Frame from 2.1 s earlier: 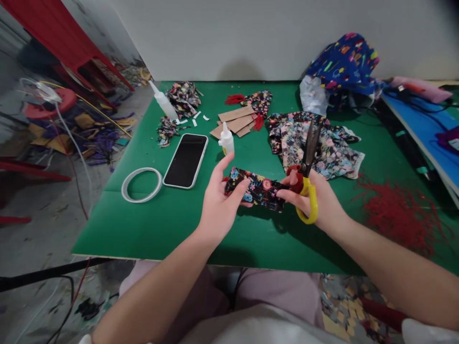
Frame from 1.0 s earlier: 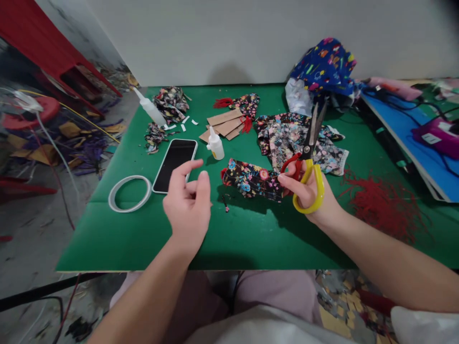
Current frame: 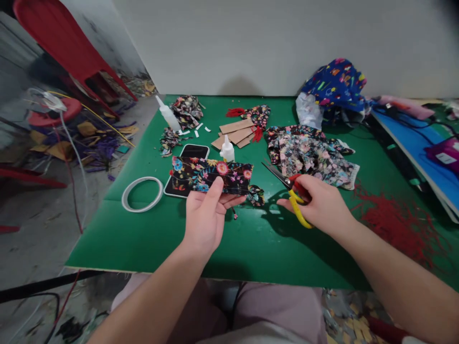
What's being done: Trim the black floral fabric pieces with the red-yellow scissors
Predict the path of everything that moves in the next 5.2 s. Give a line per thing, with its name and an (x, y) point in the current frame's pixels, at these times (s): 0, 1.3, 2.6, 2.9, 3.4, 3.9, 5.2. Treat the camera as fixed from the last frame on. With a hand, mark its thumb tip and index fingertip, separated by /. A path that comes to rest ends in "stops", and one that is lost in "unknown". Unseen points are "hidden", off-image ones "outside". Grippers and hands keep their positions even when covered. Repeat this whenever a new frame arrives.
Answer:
red-yellow scissors: (291, 189) (287, 183) (285, 196) (286, 197) (291, 197) (306, 192) (308, 191)
black floral fabric piece with red tassel: (212, 177) (243, 204) (216, 179) (221, 180) (223, 179) (268, 188) (272, 184)
left hand: (224, 177)/(229, 181) (236, 195)/(249, 192) (226, 186)/(230, 188) (232, 190)/(234, 195) (236, 185)/(237, 192) (211, 172)/(199, 157) (245, 192)/(245, 192)
right hand: (279, 201)/(291, 193) (281, 194)/(284, 171) (277, 214)/(277, 177) (277, 212)/(278, 176) (278, 206)/(280, 183) (278, 201)/(289, 191) (280, 201)/(291, 189)

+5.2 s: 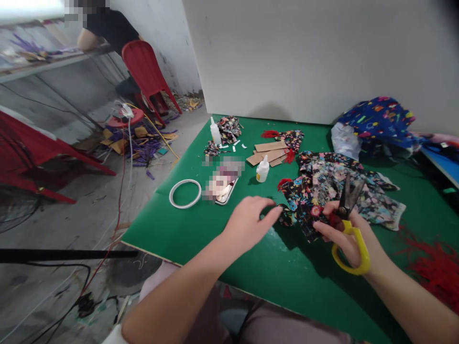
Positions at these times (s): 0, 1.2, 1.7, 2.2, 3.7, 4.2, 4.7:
red-yellow scissors: (346, 220) (329, 198) (352, 207) (359, 208) (340, 212) (335, 213) (338, 225)
black floral fabric piece with red tassel: (305, 205) (279, 202) (281, 207) (282, 204) (285, 213) (280, 210) (274, 201)
left hand: (280, 208)/(277, 209) (285, 202)/(291, 208) (289, 207)/(293, 220) (288, 215)/(284, 230) (291, 225)/(290, 234) (286, 220)/(280, 233) (277, 210)/(272, 220)
right hand: (313, 224)/(324, 214) (311, 201)/(317, 184) (339, 208)/(346, 190) (338, 210)/(344, 190) (325, 213)/(329, 193) (312, 221)/(324, 203) (313, 229)/(318, 224)

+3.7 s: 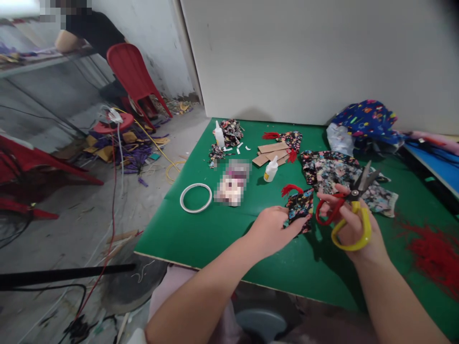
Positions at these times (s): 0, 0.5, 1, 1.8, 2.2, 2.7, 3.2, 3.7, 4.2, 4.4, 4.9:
red-yellow scissors: (351, 204) (344, 205) (347, 216) (356, 214) (354, 214) (353, 214) (338, 204) (337, 195) (329, 202) (325, 202) (329, 201)
black floral fabric piece with red tassel: (300, 208) (295, 206) (287, 199) (266, 187) (267, 187) (268, 186) (277, 195) (286, 203) (275, 191) (263, 186) (280, 193)
left hand: (310, 219)/(306, 228) (304, 215)/(297, 228) (292, 206)/(286, 217) (272, 193)/(265, 207) (272, 193)/(265, 207) (273, 193)/(268, 206) (283, 194)/(285, 196) (296, 207)/(300, 213) (280, 199)/(281, 208) (269, 190)/(271, 197) (285, 200)/(281, 213)
right hand: (338, 205)/(337, 187) (324, 214)/(331, 197) (325, 221)/(328, 216) (333, 220)/(331, 215) (333, 220)/(333, 216) (332, 221)/(334, 219) (320, 216)/(324, 202) (314, 210)/(319, 192) (313, 217)/(318, 200) stops

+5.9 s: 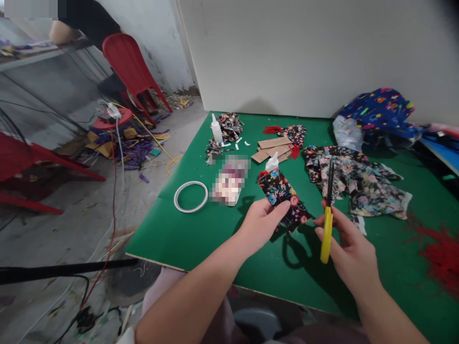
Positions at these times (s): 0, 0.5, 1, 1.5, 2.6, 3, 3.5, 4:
red-yellow scissors: (328, 208) (341, 211) (328, 212) (322, 212) (312, 220) (341, 206) (334, 210) (325, 213)
black floral fabric piece with red tassel: (284, 200) (278, 195) (286, 200) (284, 199) (256, 182) (286, 202) (282, 196) (280, 195)
left hand: (290, 203)/(293, 209) (285, 196)/(289, 206) (299, 207)/(292, 207) (297, 207)/(291, 207) (269, 190)/(264, 188) (294, 211)/(293, 212) (290, 204)/(286, 206) (288, 201)/(284, 203)
right hand: (315, 228)/(323, 206) (342, 232)/(343, 206) (327, 229)/(329, 208) (322, 227)/(326, 208) (319, 240)/(321, 215) (335, 224)/(345, 204) (329, 225)/(336, 206) (325, 228)/(329, 208)

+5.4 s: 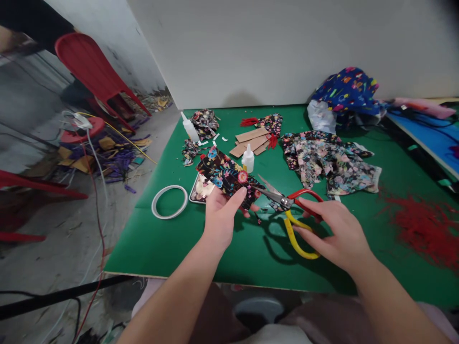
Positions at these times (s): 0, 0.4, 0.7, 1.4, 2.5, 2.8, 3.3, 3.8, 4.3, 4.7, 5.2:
red-yellow scissors: (288, 205) (286, 205) (286, 206) (287, 204) (304, 194) (304, 194) (305, 202) (305, 204) (303, 204) (291, 208) (290, 208)
black floral fabric piece with red tassel: (229, 178) (232, 177) (232, 178) (232, 178) (239, 179) (235, 179) (239, 179) (233, 181) (230, 180) (228, 171) (233, 174)
left hand: (248, 188)/(241, 187) (250, 189)/(242, 187) (251, 189)/(244, 188) (250, 189)/(242, 187) (244, 195)/(244, 194) (241, 194)/(242, 195) (250, 200)/(246, 195) (246, 201)/(243, 200) (244, 199)/(241, 199) (246, 191)/(242, 191) (254, 194)/(249, 193)
right hand: (297, 225)/(297, 201) (297, 225)/(295, 201) (296, 224)/(294, 200) (299, 219)/(294, 204) (303, 216)/(308, 194) (302, 215)/(308, 194) (295, 226)/(308, 196) (302, 220)/(309, 198) (305, 219)/(308, 199) (298, 223)/(298, 204) (294, 223)/(298, 203)

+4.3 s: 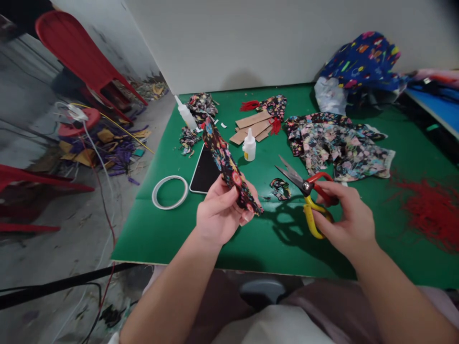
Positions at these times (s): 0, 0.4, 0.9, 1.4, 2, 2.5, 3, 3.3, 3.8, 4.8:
red-yellow scissors: (308, 191) (296, 196) (295, 196) (296, 194) (296, 193) (295, 194) (304, 194) (296, 195) stops
black floral fabric piece with red tassel: (229, 167) (226, 157) (233, 160) (234, 162) (235, 163) (234, 163) (234, 163) (233, 162) (247, 167) (249, 168)
left hand: (245, 187)/(242, 187) (247, 179)/(243, 179) (256, 182)/(250, 181) (258, 182)/(254, 181) (258, 181)/(254, 181) (257, 182)/(254, 181) (258, 181)/(252, 180) (257, 182)/(250, 182) (268, 189)/(264, 187) (273, 192)/(269, 189)
right hand: (310, 207)/(314, 186) (302, 211)/(303, 191) (299, 212)/(302, 191) (300, 210)/(302, 193) (300, 209)/(305, 192) (300, 208)/(303, 193) (291, 211)/(305, 188) (295, 211)/(300, 191) (299, 208)/(301, 192) (300, 205)/(303, 193)

